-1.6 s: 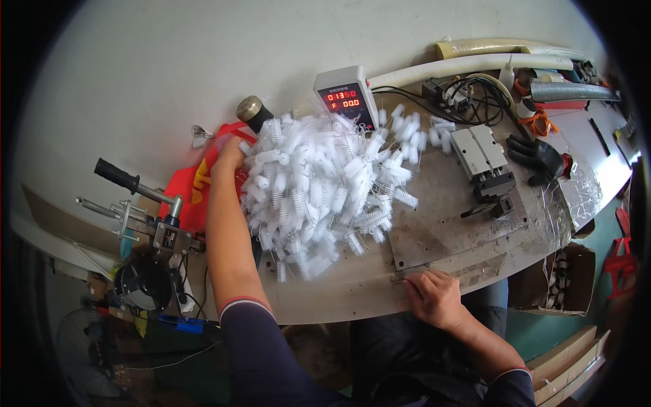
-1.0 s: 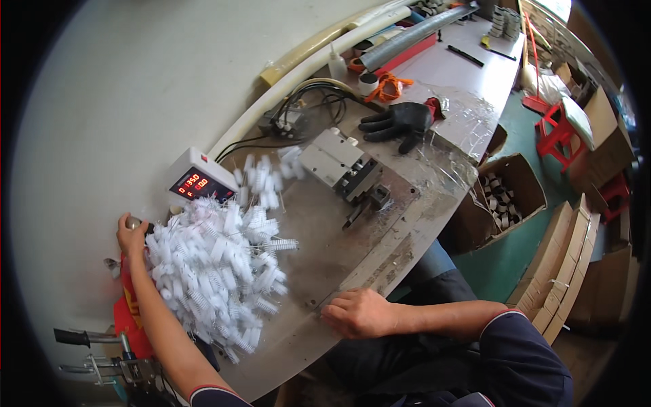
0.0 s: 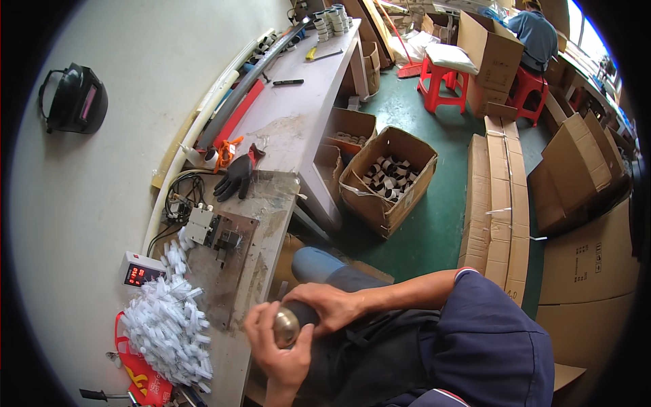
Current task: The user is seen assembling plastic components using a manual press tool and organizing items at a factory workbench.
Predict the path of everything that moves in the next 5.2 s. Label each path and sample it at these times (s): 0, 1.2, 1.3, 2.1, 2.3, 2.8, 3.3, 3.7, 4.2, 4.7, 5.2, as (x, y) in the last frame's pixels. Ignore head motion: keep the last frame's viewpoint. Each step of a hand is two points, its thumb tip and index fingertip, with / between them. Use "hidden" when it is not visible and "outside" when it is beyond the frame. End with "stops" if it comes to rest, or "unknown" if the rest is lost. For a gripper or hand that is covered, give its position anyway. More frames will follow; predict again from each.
black thermos bottle: (299, 316) hidden hidden (355, 316) (348, 316) (349, 317) (353, 317) (350, 320) (344, 302) (347, 349) (333, 359)
metal thermos lid: (284, 328) (334, 305) (334, 305) (347, 320) (340, 323) (343, 329) (345, 328) (342, 330) (281, 330) (289, 344) (288, 345)
left hand: (310, 329)/(276, 304) (358, 300)/(350, 297) (358, 301)/(348, 298) (360, 340)/(363, 317) (355, 332)/(334, 307) (349, 342)/(337, 320) (361, 342)/(352, 309) (356, 342)/(347, 310) (285, 334)/(266, 315) (281, 343)/(275, 331) (279, 344)/(274, 334)
right hand: (311, 336)/(285, 302) (351, 325)/(337, 298) (350, 326)/(335, 300) (350, 332)/(336, 303) (348, 333)/(334, 304) (351, 335)/(336, 307) (350, 333)/(336, 304) (349, 335)/(334, 307) (345, 320)/(330, 283) (334, 355)/(295, 307) (297, 349)/(269, 318)

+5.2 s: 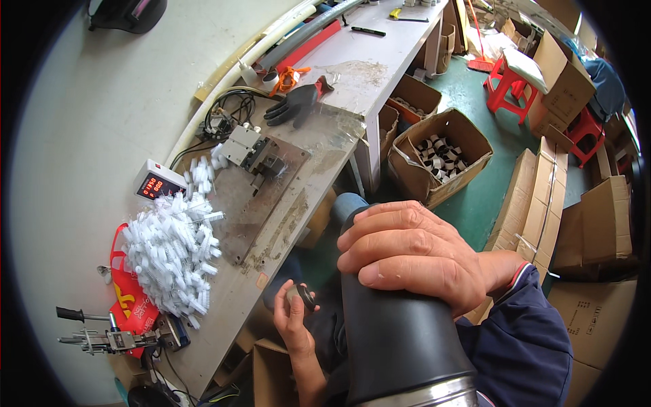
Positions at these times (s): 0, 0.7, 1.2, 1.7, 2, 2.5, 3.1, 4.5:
black thermos bottle: (402, 331) (410, 344) (417, 332) (408, 315) (408, 329) (404, 345) (387, 352) (377, 326)
right hand: (368, 313)/(360, 264) (373, 314)/(379, 293) (374, 295)/(376, 265) (375, 292)/(362, 229) (378, 300)/(358, 240) (366, 311)/(370, 296) (349, 311)/(332, 306) (342, 306)/(317, 248)

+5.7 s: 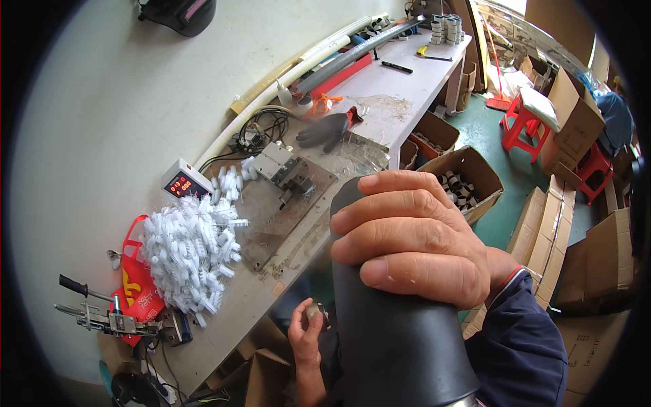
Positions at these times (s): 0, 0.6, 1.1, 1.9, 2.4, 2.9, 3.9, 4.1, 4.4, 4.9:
black thermos bottle: (397, 326) (387, 306) (380, 269) (390, 266) (397, 265) (400, 263) hidden hidden hidden (215, 296)
metal thermos lid: (316, 316) (311, 311) (358, 280) (378, 261) (392, 253) (391, 258) (388, 251) (384, 244) (376, 251) (198, 308)
left hand: (319, 312)/(311, 300) (310, 308)/(302, 293) (384, 288)/(349, 254) (393, 275)/(377, 240) (358, 259)/(344, 241) (406, 263)/(400, 249) (401, 255)/(392, 247) (400, 249)/(386, 238) (391, 262)/(375, 245) (220, 306)/(177, 286)
right hand: (371, 295)/(368, 280) (377, 314)/(352, 257) (373, 290)/(367, 254) (376, 284)/(374, 251) (382, 279)/(383, 252) (387, 277)/(381, 257) (389, 275)/(382, 253) (391, 280)/(380, 257) (388, 282)/(374, 257) (328, 259)/(325, 230)

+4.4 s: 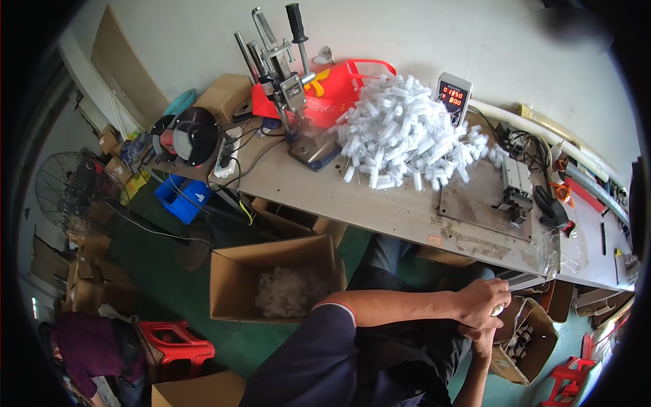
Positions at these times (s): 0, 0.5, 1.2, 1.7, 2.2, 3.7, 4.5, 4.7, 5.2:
black thermos bottle: hidden (457, 207) (347, 82) (332, 91) hidden (309, 80) stops
metal thermos lid: (497, 307) (440, 191) (340, 55) (326, 61) (324, 60) (304, 65) (308, 67) (313, 67) (309, 63)
left hand: (492, 324)/(502, 304) (445, 211)/(457, 164) (349, 61)/(338, 45) (335, 66)/(323, 56) (334, 67)/(321, 52) (324, 81)/(299, 81) (325, 83)/(300, 81) (330, 87)/(301, 84) (349, 80)/(335, 73)
right hand: (463, 328)/(476, 304) (487, 275)/(500, 258) (494, 242)/(496, 239) (496, 245)/(498, 240) (498, 247)/(499, 244) (498, 248)/(498, 243) (498, 248)/(499, 244) (499, 247)/(499, 244) (491, 238)/(494, 235)

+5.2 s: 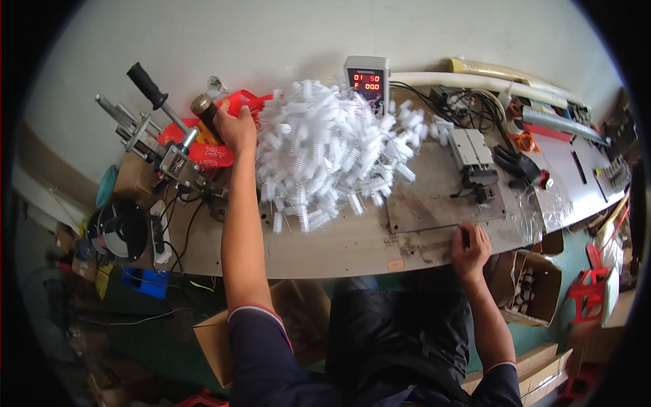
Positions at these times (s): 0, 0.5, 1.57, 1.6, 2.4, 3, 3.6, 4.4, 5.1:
small white bristle brush: hidden (386, 175) (461, 219) (462, 222) (480, 200) (481, 199) (479, 195) (470, 187) (476, 209)
left hand: (249, 108)/(233, 105) (387, 194)/(389, 183) (461, 215)/(465, 216) (462, 216)/(467, 216) (446, 194)/(445, 190) (447, 194)/(446, 190) (454, 196)/(449, 192) (448, 197)/(445, 196) (458, 206)/(458, 203)
right hand: (463, 231)/(465, 228) (457, 233)/(461, 229) (466, 241)/(463, 243) (467, 241)/(465, 244) (482, 220)/(483, 222) (484, 217)/(485, 221) (492, 206)/(490, 213) (492, 207)/(491, 203) (482, 212)/(480, 207)

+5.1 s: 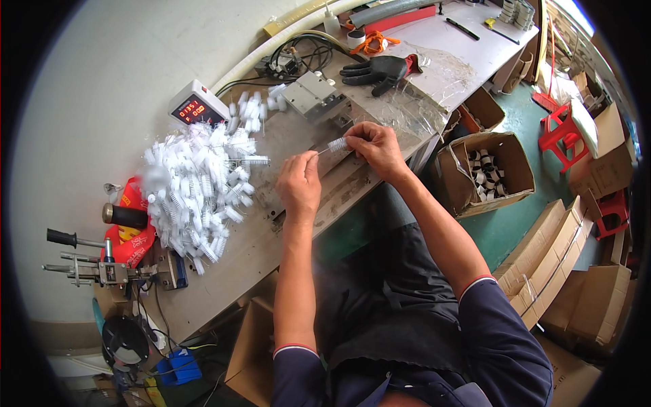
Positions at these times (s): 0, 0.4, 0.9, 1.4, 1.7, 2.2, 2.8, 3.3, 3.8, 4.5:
small white bristle brush: (339, 144) (328, 144) (226, 186) (233, 177) (237, 171) (239, 169) (235, 175) (248, 160) (253, 156) (269, 151)
small white bristle brush: hidden hidden (261, 160) (279, 169) (302, 200) (303, 222) (314, 234) (346, 135) (344, 129) (347, 121)
left hand: (315, 156)/(314, 154) (321, 156)/(319, 152) (234, 187)/(234, 184) (240, 180)/(240, 177) (243, 176)/(242, 171) (243, 173)/(242, 168) (244, 173)/(247, 169) (254, 169)/(254, 165) (258, 168)/(257, 163) (271, 164)/(268, 162)
right hand: (348, 142)/(345, 138) (344, 145)/(344, 145) (266, 163)/(263, 153) (287, 156)/(294, 152) (300, 165)/(297, 158) (315, 205)/(292, 206) (334, 217)/(327, 215) (359, 149)/(363, 148) (357, 143)/(361, 143) (348, 133)/(358, 139)

